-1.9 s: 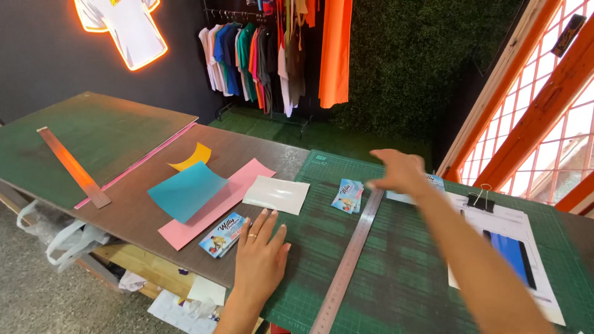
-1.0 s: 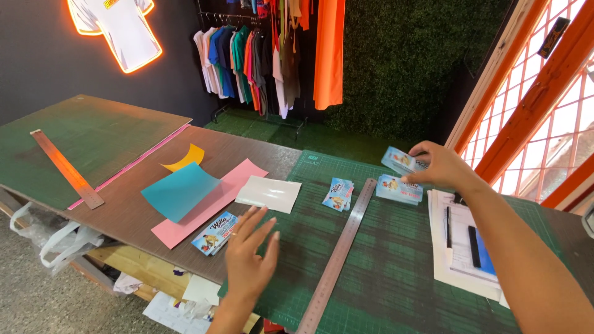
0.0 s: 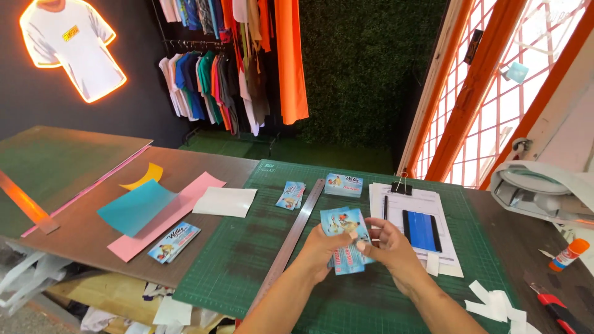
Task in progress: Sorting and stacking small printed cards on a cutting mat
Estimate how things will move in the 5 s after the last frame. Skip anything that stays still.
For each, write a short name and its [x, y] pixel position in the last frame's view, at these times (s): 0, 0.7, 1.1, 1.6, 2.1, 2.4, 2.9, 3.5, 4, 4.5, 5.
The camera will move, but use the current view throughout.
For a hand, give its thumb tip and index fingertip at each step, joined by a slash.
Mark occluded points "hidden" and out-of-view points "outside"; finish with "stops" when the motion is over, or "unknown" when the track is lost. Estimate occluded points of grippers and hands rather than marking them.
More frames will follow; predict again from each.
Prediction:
left hand: [357, 233]/[352, 227] [353, 247]/[350, 238] [348, 246]/[344, 238] [339, 237]/[346, 234] [345, 238]/[343, 233] [342, 242]/[341, 233] [348, 244]/[342, 237] [344, 246]/[342, 236] [349, 243]/[347, 237] [347, 244]/[343, 235] [350, 249]/[348, 238]
right hand: [357, 245]/[363, 220] [358, 241]/[362, 229] [374, 235]/[376, 224] [375, 239]/[370, 226] [366, 242]/[364, 231] [369, 240]/[369, 231] [367, 241]/[365, 228] [375, 239]/[371, 226] [365, 245]/[364, 232] stops

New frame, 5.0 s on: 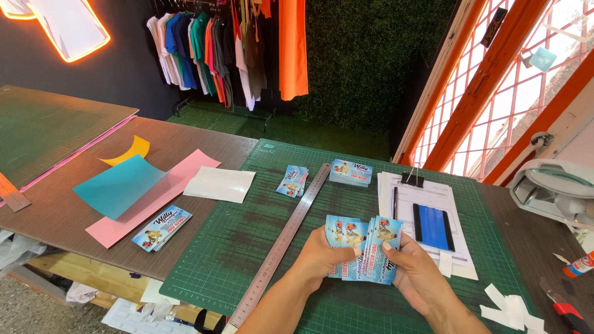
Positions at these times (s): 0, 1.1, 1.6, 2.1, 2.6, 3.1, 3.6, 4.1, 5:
left hand: [362, 251]/[358, 236] [344, 244]/[347, 238] [360, 241]/[354, 237] [362, 247]/[356, 234] [363, 250]/[357, 235] [357, 245]/[354, 237] [355, 243]/[353, 236] [351, 240]/[356, 235] [354, 238]/[348, 235]

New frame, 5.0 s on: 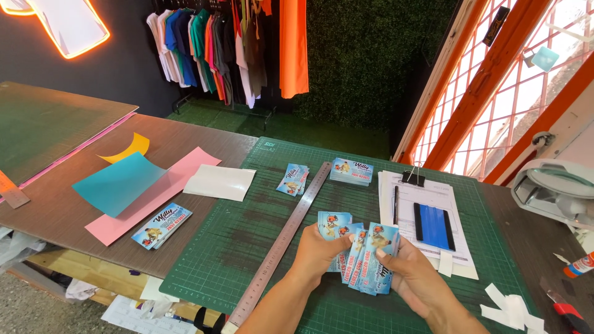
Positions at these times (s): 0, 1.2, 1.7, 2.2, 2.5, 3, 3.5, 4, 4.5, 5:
bunch of blue printed cards: [362, 252] [370, 247] [365, 248] [370, 243] [364, 250] [367, 247] [365, 246] [366, 247] [369, 243] [371, 243]
left hand: [354, 237]/[348, 234] [350, 236]/[352, 234] [355, 237]/[351, 232] [344, 237]/[347, 232] [355, 238]/[353, 230] [350, 236]/[347, 234] [350, 226]/[348, 226] [356, 237]/[354, 228] [351, 236]/[352, 229] [349, 231]/[349, 228]
right hand: [376, 250]/[370, 233] [387, 241]/[385, 224] [381, 246]/[377, 230] [390, 240]/[389, 224] [377, 247]/[372, 231] [379, 244]/[375, 228] [384, 243]/[383, 228] [379, 246]/[375, 228] [389, 240]/[385, 223] [395, 237]/[393, 222]

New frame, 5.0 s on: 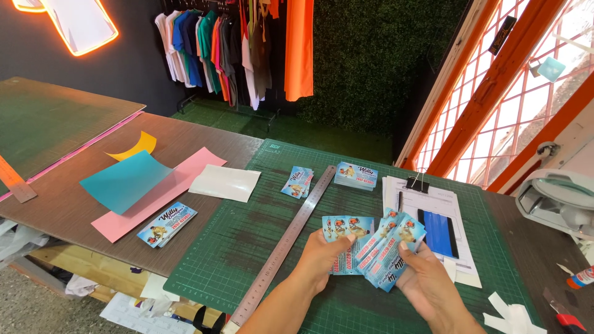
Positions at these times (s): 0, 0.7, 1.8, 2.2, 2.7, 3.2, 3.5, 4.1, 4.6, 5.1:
left hand: [353, 235]/[353, 232] [360, 241]/[356, 235] [348, 238]/[347, 244] [342, 232]/[351, 230] [360, 249]/[357, 241] [364, 251]/[362, 240] [362, 245]/[356, 239] [366, 252]/[363, 248] [357, 236]/[358, 237] [339, 222]/[354, 237]
right hand: [399, 242]/[397, 227] [388, 248]/[382, 236] [389, 246]/[388, 232] [400, 243]/[398, 231] [390, 247]/[387, 231] [389, 249]/[384, 233] [393, 246]/[386, 230] [391, 247]/[383, 231] [396, 245]/[388, 227] [395, 243]/[389, 228]

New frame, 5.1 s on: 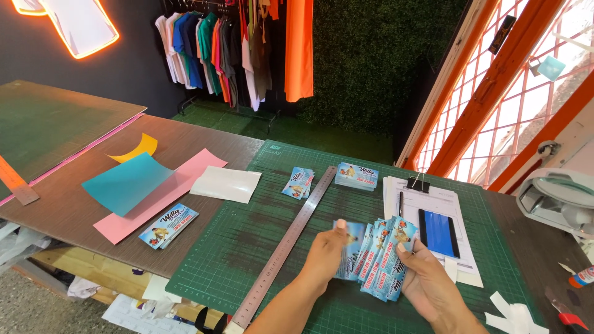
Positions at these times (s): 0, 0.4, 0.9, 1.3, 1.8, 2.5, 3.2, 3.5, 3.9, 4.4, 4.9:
bunch of blue printed cards: [380, 256] [377, 261] [360, 251] [378, 258] [378, 264] [373, 262] [371, 243] [406, 204] [402, 200] stops
clipped papers with pen and blue squeegee: [432, 229] [432, 229] [432, 229] [432, 229] [432, 229] [476, 235] [470, 231] stops
left hand: [341, 223]/[356, 237] [357, 242]/[356, 263] [369, 265]/[367, 234] [368, 268]/[363, 243] [363, 272]/[361, 248] [365, 265]/[360, 241] [359, 253]/[362, 223] [363, 254]/[357, 224] [358, 250]/[357, 229] [355, 248]/[356, 230] [352, 246]/[352, 228]
right hand: [397, 244]/[391, 229] [383, 248]/[379, 232] [370, 264]/[365, 222] [429, 241]/[401, 233] [407, 232]/[378, 229] [422, 215]/[419, 200] [378, 247]/[380, 230] [408, 196]/[400, 187] [391, 173]/[387, 154] [362, 184]/[360, 150] [363, 185]/[363, 159]

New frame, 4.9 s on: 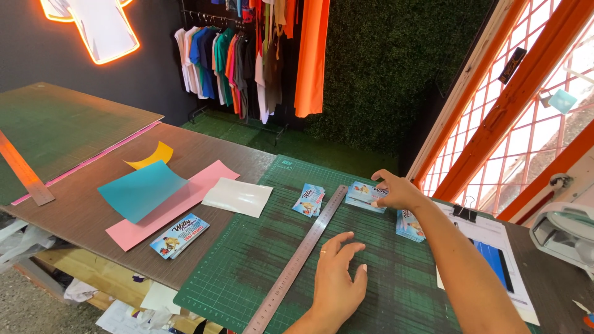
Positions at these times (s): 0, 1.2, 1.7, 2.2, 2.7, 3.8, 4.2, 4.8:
bunch of blue printed cards: [366, 193] [352, 261] [366, 266] [368, 265] [371, 269] [369, 267] [375, 267] [374, 268]
left hand: [363, 268]/[364, 249] [364, 264]/[373, 253] [374, 272]/[373, 260] [377, 267]/[372, 253] [377, 266]/[375, 260] [369, 269]/[374, 260] [377, 271]/[372, 269] [380, 269]/[373, 263]
right hand: [373, 205]/[373, 179] [374, 271]/[374, 260] [385, 262]/[391, 263] [391, 261]/[398, 258] [394, 260]/[392, 252] [402, 256]/[398, 247] [401, 262]/[398, 254] [396, 262]/[396, 252]

